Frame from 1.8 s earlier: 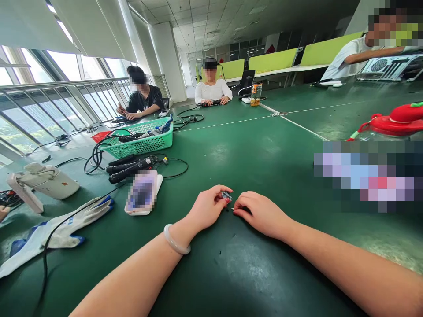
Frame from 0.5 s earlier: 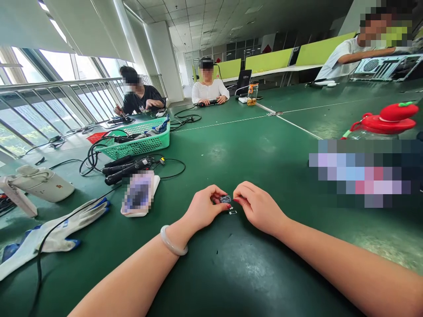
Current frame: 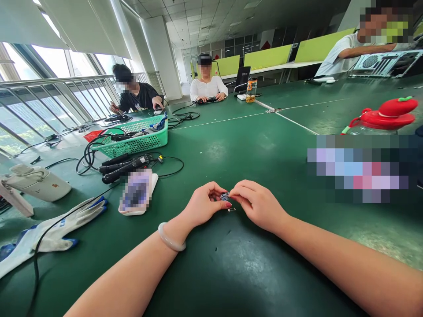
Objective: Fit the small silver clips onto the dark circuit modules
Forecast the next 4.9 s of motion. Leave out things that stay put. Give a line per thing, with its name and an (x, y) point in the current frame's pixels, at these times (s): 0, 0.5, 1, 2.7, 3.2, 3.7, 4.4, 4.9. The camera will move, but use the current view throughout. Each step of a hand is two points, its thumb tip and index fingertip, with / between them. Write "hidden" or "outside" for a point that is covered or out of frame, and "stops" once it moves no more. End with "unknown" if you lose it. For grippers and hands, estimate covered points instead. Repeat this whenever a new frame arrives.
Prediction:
left hand: (232, 205)/(225, 196) (227, 201)/(222, 194) (231, 207)/(224, 199) (230, 206)/(225, 197) (230, 206)/(224, 196) (228, 200)/(222, 193) (226, 195)/(224, 189) (233, 203)/(224, 196)
right hand: (234, 196)/(230, 201) (230, 202)/(232, 207) (235, 195)/(232, 201) (261, 184)/(255, 165) unknown

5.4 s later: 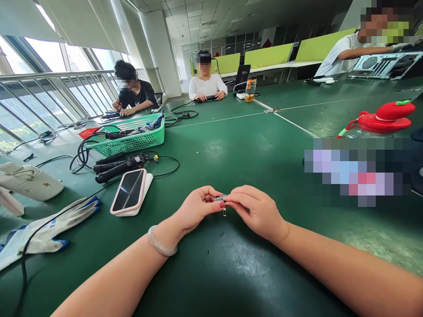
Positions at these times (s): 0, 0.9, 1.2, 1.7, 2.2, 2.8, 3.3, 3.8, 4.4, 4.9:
small dark circuit module: (221, 198) (217, 194) (220, 198) (220, 198) (221, 199) (221, 201) (222, 199) (212, 194) (189, 188) (173, 183)
small silver clip: (224, 212) (225, 215) (227, 211) (226, 204) (231, 203) (224, 201) (224, 199) hidden hidden hidden
left hand: (229, 206)/(220, 199) (222, 200)/(217, 192) (224, 205)/(221, 195) (224, 204)/(222, 195) (225, 207)/(222, 197) (228, 211)/(224, 202) (225, 205)/(224, 195) (216, 196)/(220, 188) (173, 185)/(177, 181) (175, 185)/(176, 182)
right hand: (230, 201)/(221, 201) (227, 211)/(226, 214) (231, 206)/(232, 213) (227, 207)/(230, 211) (237, 200)/(238, 206) (230, 199)/(228, 204) (229, 200)/(227, 198) (222, 205)/(225, 204) (231, 195)/(232, 202) (231, 197)/(231, 204)

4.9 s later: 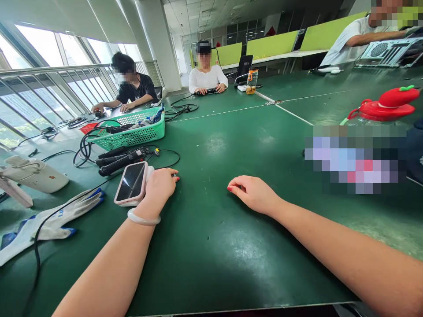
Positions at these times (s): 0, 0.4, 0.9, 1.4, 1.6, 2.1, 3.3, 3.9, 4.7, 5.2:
small dark circuit module: (174, 175) (176, 175) (217, 187) (215, 187) (216, 189) (222, 190) (224, 191) (224, 192) (219, 190) (217, 189)
small silver clip: hidden hidden (220, 199) (223, 205) (228, 207) (229, 201) (229, 201) (229, 201) (229, 204) (232, 205)
left hand: (176, 177)/(177, 174) (175, 169)/(176, 166) (221, 190)/(226, 184) (215, 188)/(221, 184) (217, 188)/(223, 186) (225, 198)/(227, 186) (225, 198)/(229, 184) (227, 200)/(231, 188) (220, 193)/(223, 187) (220, 192)/(221, 187)
right hand: (230, 187)/(230, 194) (229, 188)/(230, 195) (228, 194)/(226, 191) (229, 211)/(224, 207) (231, 202)/(227, 208) (236, 185)/(229, 189) (227, 189)/(226, 179) (227, 191)/(224, 179) (231, 199)/(233, 205) (234, 194)/(232, 201)

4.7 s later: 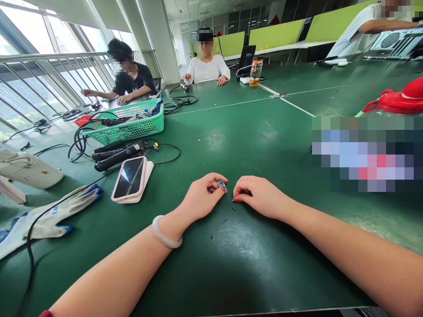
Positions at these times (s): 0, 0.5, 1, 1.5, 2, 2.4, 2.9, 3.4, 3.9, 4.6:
right hand: (235, 196)/(237, 201) (238, 189)/(236, 197) (234, 200)/(239, 202) (238, 192)/(238, 199) (236, 192)/(235, 197) (238, 189)/(240, 195) stops

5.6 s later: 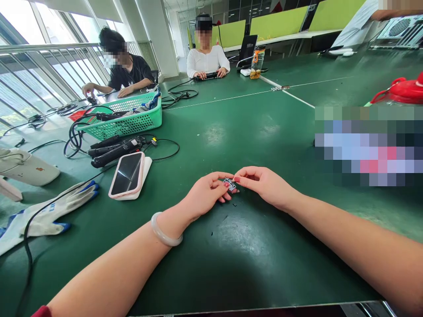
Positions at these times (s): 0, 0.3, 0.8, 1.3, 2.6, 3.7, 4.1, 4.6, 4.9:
small dark circuit module: (230, 184) (230, 185) (231, 186) (233, 189) (227, 176) (229, 184) (227, 178) stops
small silver clip: (233, 180) (233, 190) (234, 190) (235, 192) (235, 191) stops
left hand: (231, 184)/(236, 179) (233, 185)/(236, 181) (237, 187)/(237, 186) (236, 188)/(238, 187) (232, 184)/(224, 176) (238, 194)/(224, 185) (233, 184)/(222, 179) stops
right hand: (234, 178)/(234, 185) (231, 184)/(233, 188) (233, 181)/(234, 186) (231, 183)/(233, 187) (238, 173)/(239, 178) (238, 186)/(238, 190) (241, 179)/(232, 174) (236, 186)/(236, 193) (234, 192)/(237, 195)

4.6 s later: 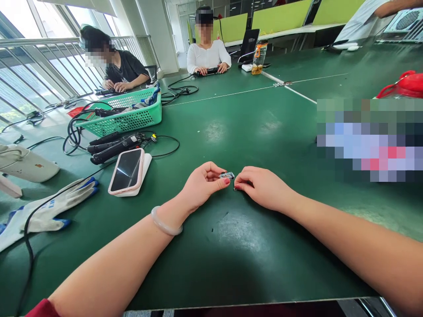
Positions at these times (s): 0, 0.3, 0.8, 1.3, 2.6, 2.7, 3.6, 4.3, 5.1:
small dark circuit module: (227, 175) (225, 176) (227, 180) (228, 184) hidden hidden hidden (220, 169) (227, 176)
small silver clip: (236, 188) (236, 185) (237, 181) (231, 184) hidden hidden hidden (217, 188) (217, 188)
left hand: (234, 182)/(222, 175) (232, 183)/(221, 176) (234, 188)/(224, 179) (236, 192)/(224, 183) (166, 163)/(172, 159) (165, 165)/(170, 162) (203, 166)/(210, 160) (222, 170)/(225, 162) (227, 185)/(233, 170)
right hand: (236, 184)/(237, 190) (235, 189)/(237, 192) (244, 177)/(243, 184) (238, 179)/(236, 185) (244, 165)/(245, 172) (245, 164)/(246, 173) (232, 184)/(231, 181) (229, 187)/(223, 185) (233, 178)/(233, 182)

